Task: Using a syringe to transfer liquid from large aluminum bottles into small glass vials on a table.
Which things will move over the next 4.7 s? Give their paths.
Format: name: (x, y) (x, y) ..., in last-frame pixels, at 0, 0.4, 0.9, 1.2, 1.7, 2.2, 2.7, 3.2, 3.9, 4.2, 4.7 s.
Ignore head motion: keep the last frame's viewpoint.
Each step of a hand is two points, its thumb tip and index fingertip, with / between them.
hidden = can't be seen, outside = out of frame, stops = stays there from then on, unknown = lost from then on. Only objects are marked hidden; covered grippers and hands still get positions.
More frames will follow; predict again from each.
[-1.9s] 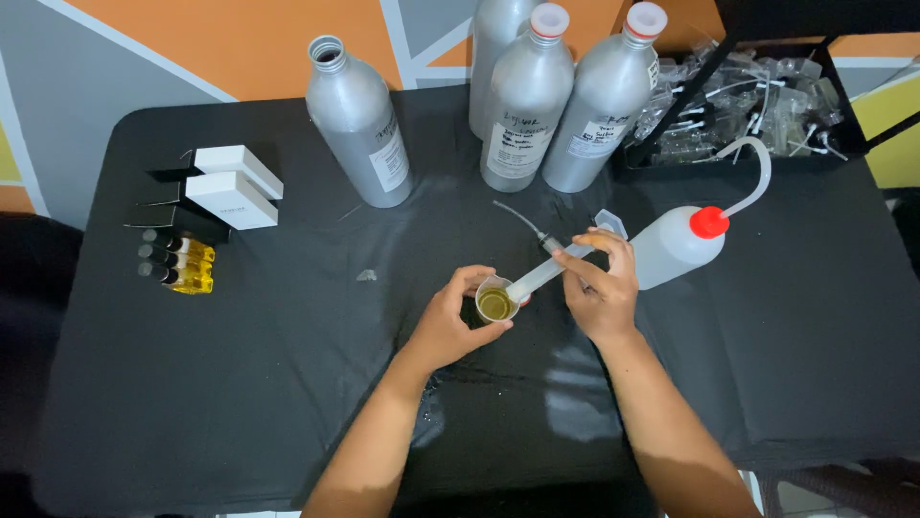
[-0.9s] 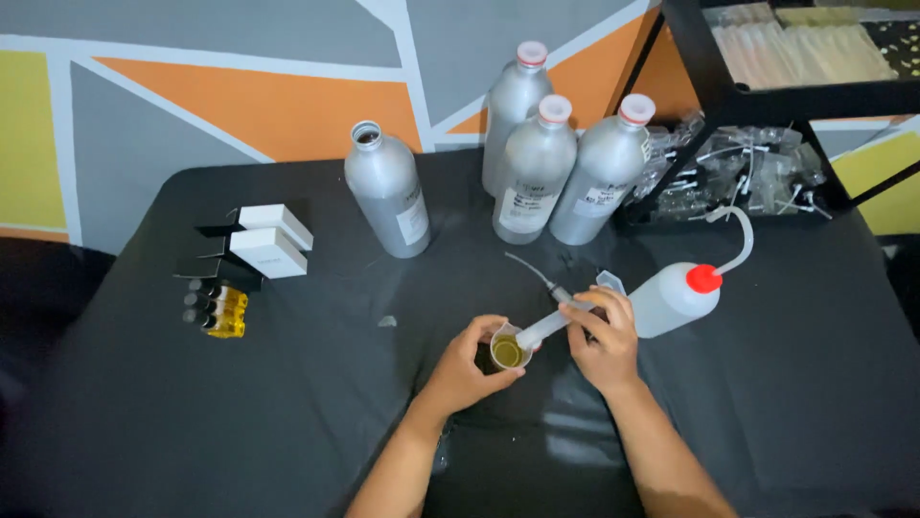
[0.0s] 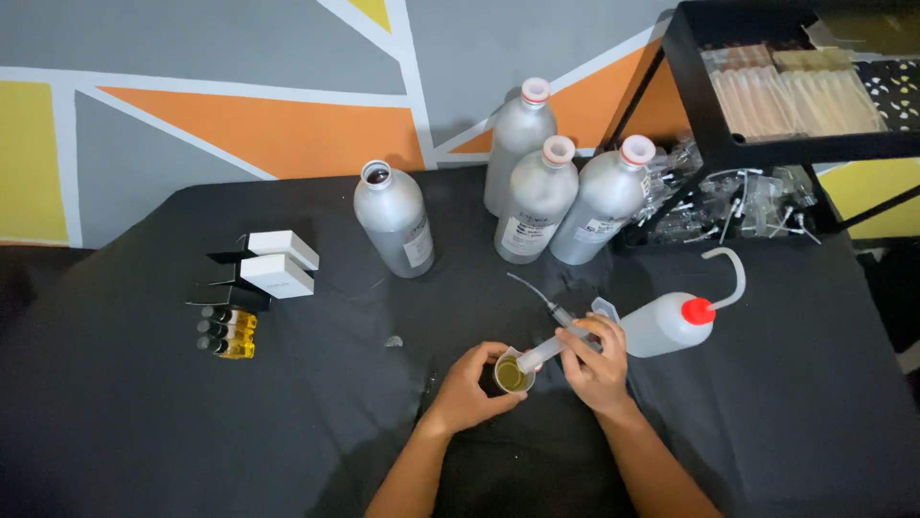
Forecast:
right hand: (570, 336)/(560, 330) (576, 329)/(567, 327) (574, 327)/(564, 326) (576, 329)/(565, 326) (581, 328)/(563, 325) (579, 330)/(564, 328) (572, 330)/(563, 330) (566, 335)/(568, 331) (568, 325)/(562, 322) (551, 340)/(566, 332) (555, 338)/(571, 315)

